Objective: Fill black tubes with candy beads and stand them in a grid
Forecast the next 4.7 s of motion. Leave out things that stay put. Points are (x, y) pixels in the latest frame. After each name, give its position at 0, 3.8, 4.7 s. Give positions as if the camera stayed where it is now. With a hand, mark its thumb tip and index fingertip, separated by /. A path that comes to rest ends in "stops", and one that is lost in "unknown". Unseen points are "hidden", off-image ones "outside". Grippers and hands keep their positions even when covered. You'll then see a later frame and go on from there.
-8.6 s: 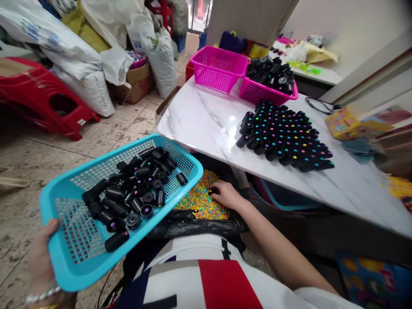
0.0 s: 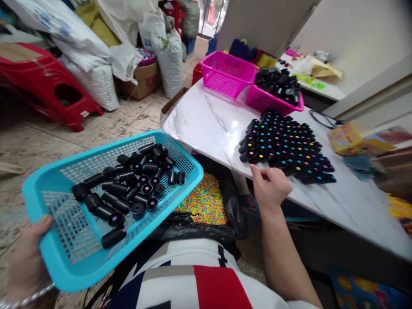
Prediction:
blue plastic basket: (113, 203) (126, 209) (115, 203)
black tube: hidden (186, 188) (209, 202)
left hand: (58, 212)/(63, 206) (68, 216)/(76, 200) (57, 213)/(59, 206)
right hand: (252, 165)/(256, 176) (182, 194)/(188, 193) (214, 202)/(206, 198)

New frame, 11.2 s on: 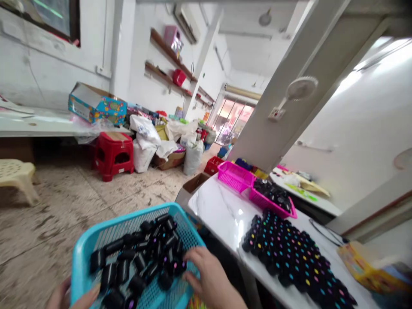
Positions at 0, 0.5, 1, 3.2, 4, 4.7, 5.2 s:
blue plastic basket: hidden (133, 274) (123, 271) (139, 270) (132, 274) (124, 270) (122, 271)
black tube: hidden (182, 258) (213, 305) outside hidden hidden hidden
black tube: hidden hidden hidden hidden (177, 253) (208, 280) (217, 285)
right hand: (188, 272)/(184, 258) (186, 266)/(178, 257) outside/(211, 296) (300, 302)/(300, 301) (173, 264)/(176, 253) (214, 288)/(208, 280) (216, 297)/(216, 281)

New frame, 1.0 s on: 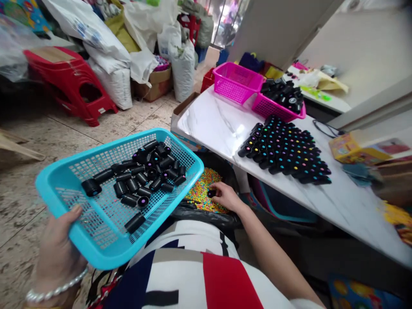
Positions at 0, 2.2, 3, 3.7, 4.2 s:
blue plastic basket: (122, 193) (137, 189) (132, 193) (124, 192) (122, 193)
black tube: (212, 193) (293, 196) hidden hidden hidden
black tube: hidden hidden (172, 172) (208, 181) (214, 184)
left hand: (86, 202)/(83, 192) (97, 201)/(94, 191) (95, 204)/(90, 192) (90, 204)/(83, 194) (95, 207)/(90, 192)
right hand: (216, 197)/(210, 189) (285, 182)/(284, 181) (170, 179)/(170, 172) (213, 185)/(208, 181) (213, 190)/(213, 182)

